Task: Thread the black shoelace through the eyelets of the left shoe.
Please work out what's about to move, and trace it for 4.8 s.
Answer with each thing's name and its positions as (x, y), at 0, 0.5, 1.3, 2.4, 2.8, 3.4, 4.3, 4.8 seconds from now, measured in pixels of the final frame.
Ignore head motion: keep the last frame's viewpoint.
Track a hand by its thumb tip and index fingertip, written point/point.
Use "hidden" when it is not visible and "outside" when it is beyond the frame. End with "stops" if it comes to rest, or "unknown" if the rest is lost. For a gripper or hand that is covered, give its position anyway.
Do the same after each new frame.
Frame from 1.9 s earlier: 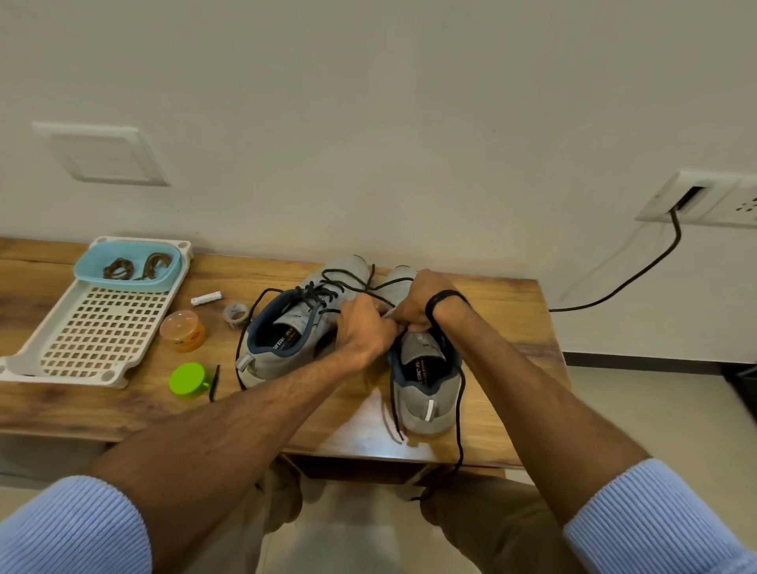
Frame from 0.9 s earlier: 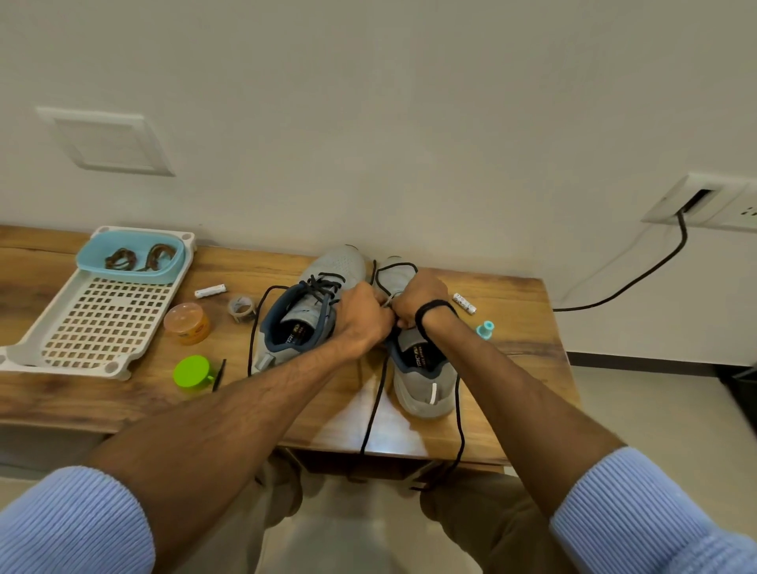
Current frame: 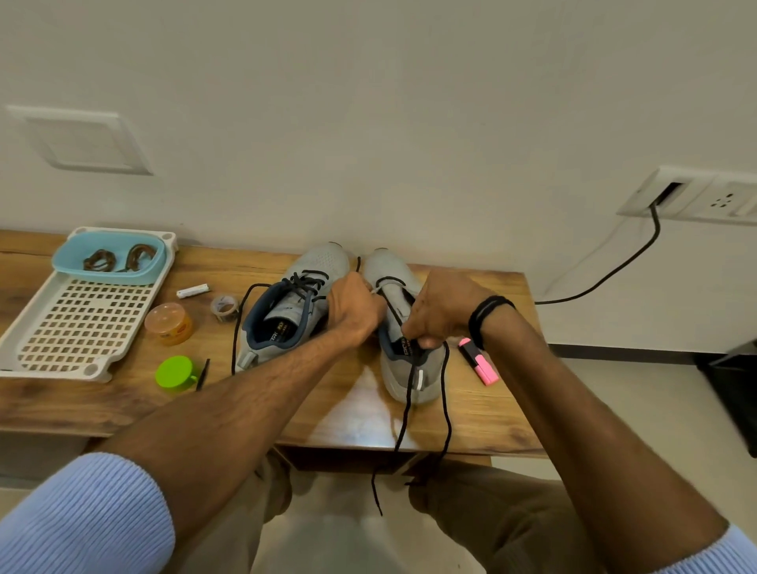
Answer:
grey sneaker: (402, 322) (389, 300) (393, 308) (398, 322) stops
black shoelace: (408, 346) (375, 340) (377, 340) (377, 312) (373, 343) (381, 361) (408, 402) (431, 293)
left hand: (368, 306)/(376, 310) (358, 287)/(358, 295) (363, 294)/(366, 301) (368, 288)/(368, 301) (374, 317)/(361, 332) (380, 387)/(378, 384) (361, 379)/(355, 370) (387, 287)/(392, 318)
right hand: (404, 337)/(416, 332) (381, 356)/(392, 352) (367, 318)/(391, 319) (388, 304)/(397, 320) (440, 361)/(445, 366) (409, 415)/(414, 410) (398, 378)/(399, 393) (481, 275)/(482, 292)

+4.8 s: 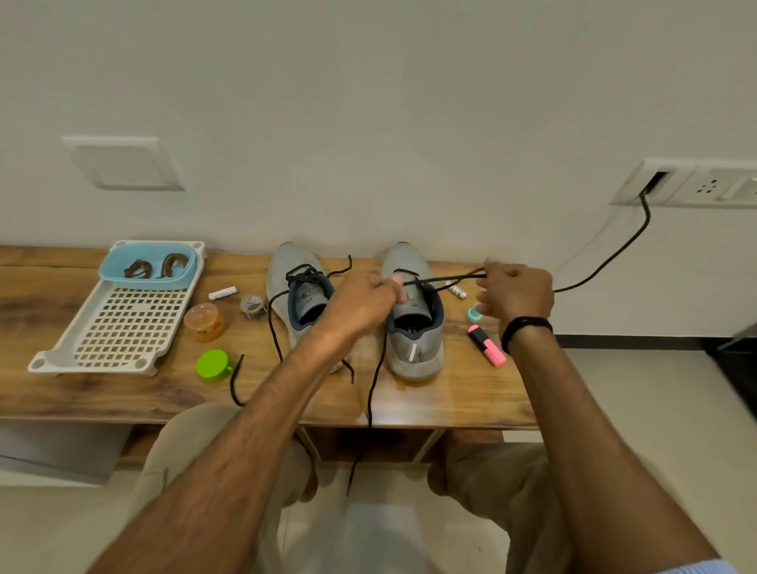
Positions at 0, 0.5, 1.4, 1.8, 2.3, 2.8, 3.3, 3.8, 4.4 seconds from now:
grey sneaker: (412, 310) (412, 310) (412, 310) (412, 309) (423, 343) stops
black shoelace: (440, 279) (435, 278) (417, 264) (418, 254) (403, 301) stops
left hand: (401, 275)/(407, 302) (391, 274)/(390, 301) (399, 247)/(403, 265) (399, 264)/(385, 281) (396, 307)/(394, 313) (385, 306)/(381, 299) (386, 309)/(384, 300) (392, 305)/(386, 301) (384, 309)/(389, 306)
right hand: (483, 262)/(485, 277) (487, 266)/(488, 277) (433, 259)/(435, 255) (427, 254)/(425, 258) (411, 288)/(405, 294) (414, 293)/(414, 307) (411, 295)/(412, 306) (410, 298)/(408, 310) (402, 300)/(402, 312)

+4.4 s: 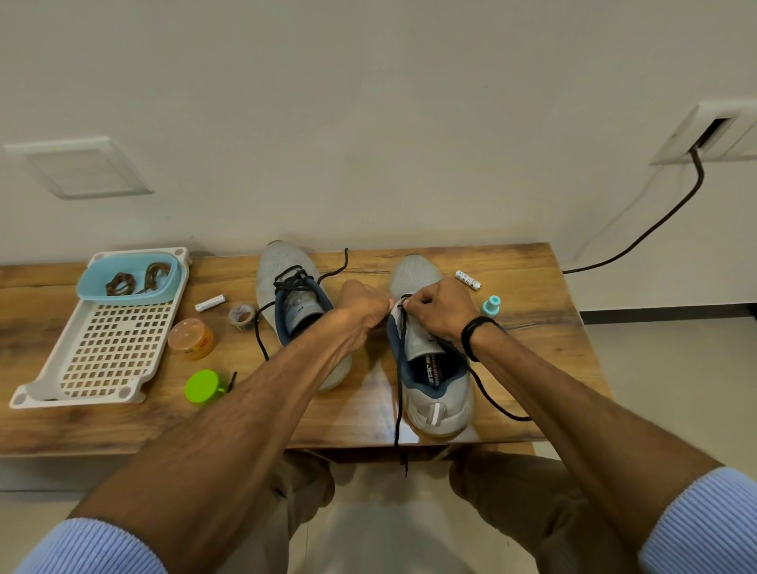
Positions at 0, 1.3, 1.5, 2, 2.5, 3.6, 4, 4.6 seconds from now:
grey sneaker: (428, 349) (430, 350) (430, 353) (427, 345) (429, 346) (429, 315) (438, 336) (424, 330)
black shoelace: (403, 303) (397, 298) (397, 297) (380, 271) (403, 294) (388, 266) (402, 288) (414, 292)
left hand: (386, 312)/(392, 309) (381, 291)/(386, 298) (382, 298)/(386, 305) (308, 222)/(321, 232) (393, 297)/(405, 285) (339, 238)/(351, 246) (375, 285)/(393, 257) (364, 280)/(373, 291)
right hand: (406, 301)/(406, 314) (408, 280)/(422, 281) (387, 310)/(411, 321) (407, 300)/(414, 311) (401, 301)/(412, 318) (417, 292)/(419, 297) (433, 270)/(449, 301) (457, 297)/(471, 285)

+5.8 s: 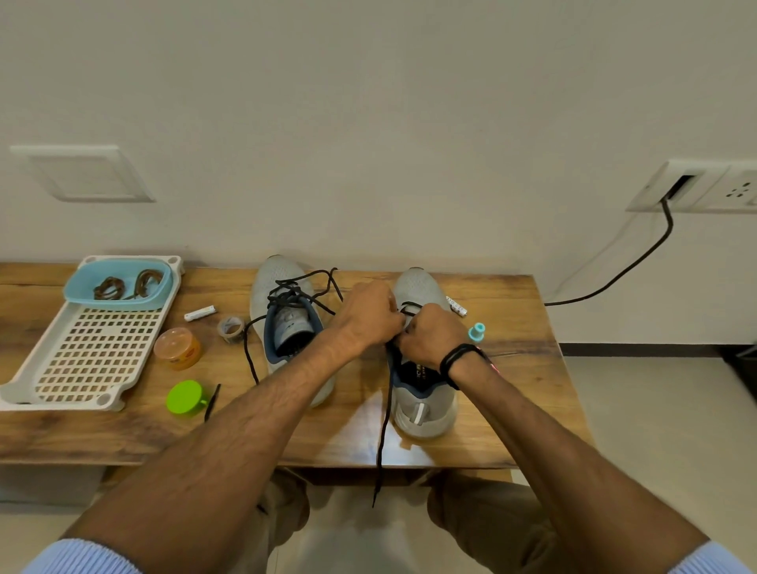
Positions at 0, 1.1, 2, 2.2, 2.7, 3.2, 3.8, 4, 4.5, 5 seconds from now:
grey sneaker: (421, 357) (404, 352) (404, 352) (404, 352) (404, 352) (402, 354) (414, 351) stops
black shoelace: (405, 312) (436, 275) (423, 283) (431, 281) (422, 277) (415, 308) (420, 303) stops
left hand: (394, 317)/(390, 325) (423, 272)/(421, 291) (421, 274)/(421, 244) (433, 279)/(436, 272) (433, 276)/(436, 273) (409, 298)/(412, 300) (418, 304)/(419, 309) (417, 305)/(419, 312) (413, 304)/(421, 323) (420, 310)/(421, 333)
right hand: (400, 332)/(413, 343) (445, 256)/(438, 286) (440, 273)/(436, 277) (436, 265)/(438, 276) (437, 256)/(441, 285) (411, 314)/(428, 320) (433, 315)/(433, 310) stops

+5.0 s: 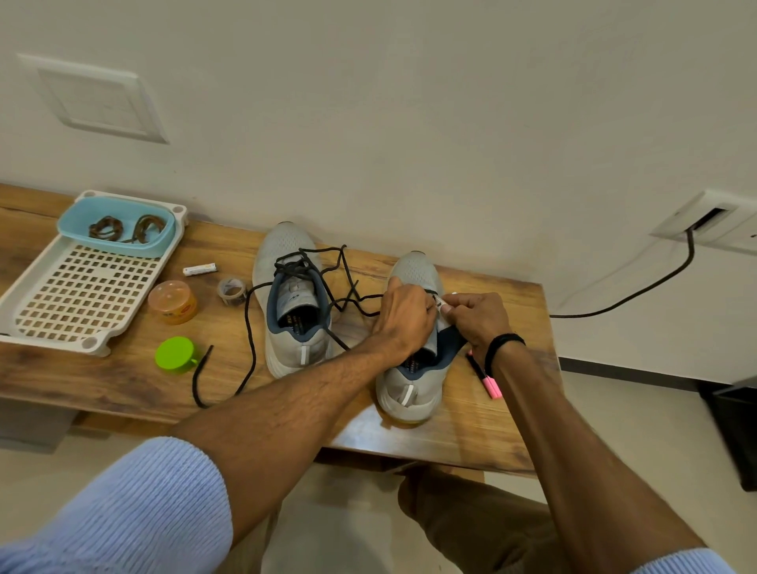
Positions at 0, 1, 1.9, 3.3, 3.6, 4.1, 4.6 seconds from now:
black shoelace: (433, 296) (429, 296) (433, 300) (459, 300) (440, 306) (441, 307) (428, 307)
left hand: (430, 302)/(427, 325) (429, 303)/(427, 308) (430, 304)/(427, 318) (420, 314)/(398, 289) (415, 314)/(398, 288) (422, 316)/(401, 275) (410, 330)/(385, 334)
right hand: (442, 307)/(443, 300) (442, 312)/(445, 311) (434, 309)/(440, 308) (514, 275)/(510, 290) (452, 289)/(456, 294) (459, 280)/(465, 291) (446, 305)/(449, 315)

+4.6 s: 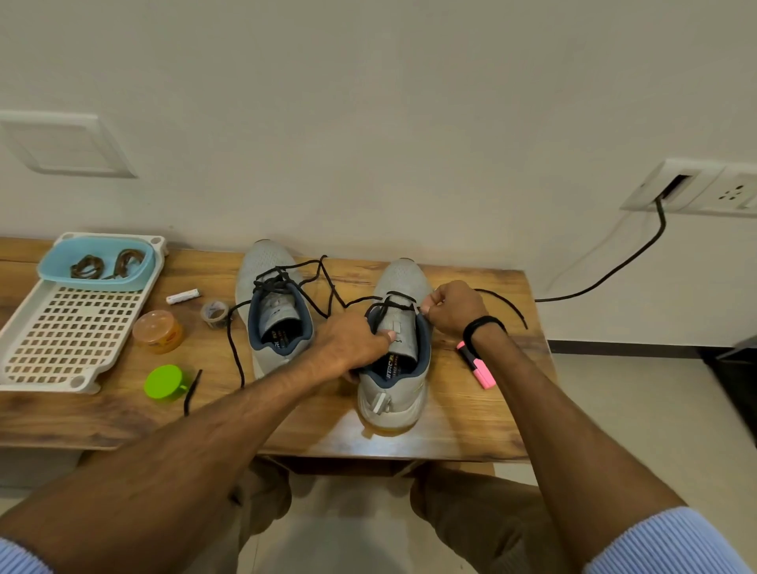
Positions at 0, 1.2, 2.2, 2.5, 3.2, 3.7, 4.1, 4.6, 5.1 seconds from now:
black shoelace: (409, 307) (425, 303) (397, 306) (397, 304) (415, 302) (409, 303) (436, 280) (430, 265) (387, 259)
left hand: (392, 331)/(367, 338) (367, 327)/(361, 330) (375, 314)/(363, 321) (368, 316)/(358, 321) (362, 323)/(356, 318) (365, 323)/(360, 321) (383, 285)/(371, 285) (399, 257)/(400, 275) (376, 255)/(379, 269)
right hand: (427, 303)/(431, 312) (511, 293)/(516, 289) (413, 303)/(411, 303) (417, 301)/(414, 303) (467, 291)/(468, 293) (421, 298)/(446, 309) (423, 257)/(410, 274) (458, 256)/(450, 251) (401, 257)/(397, 262)

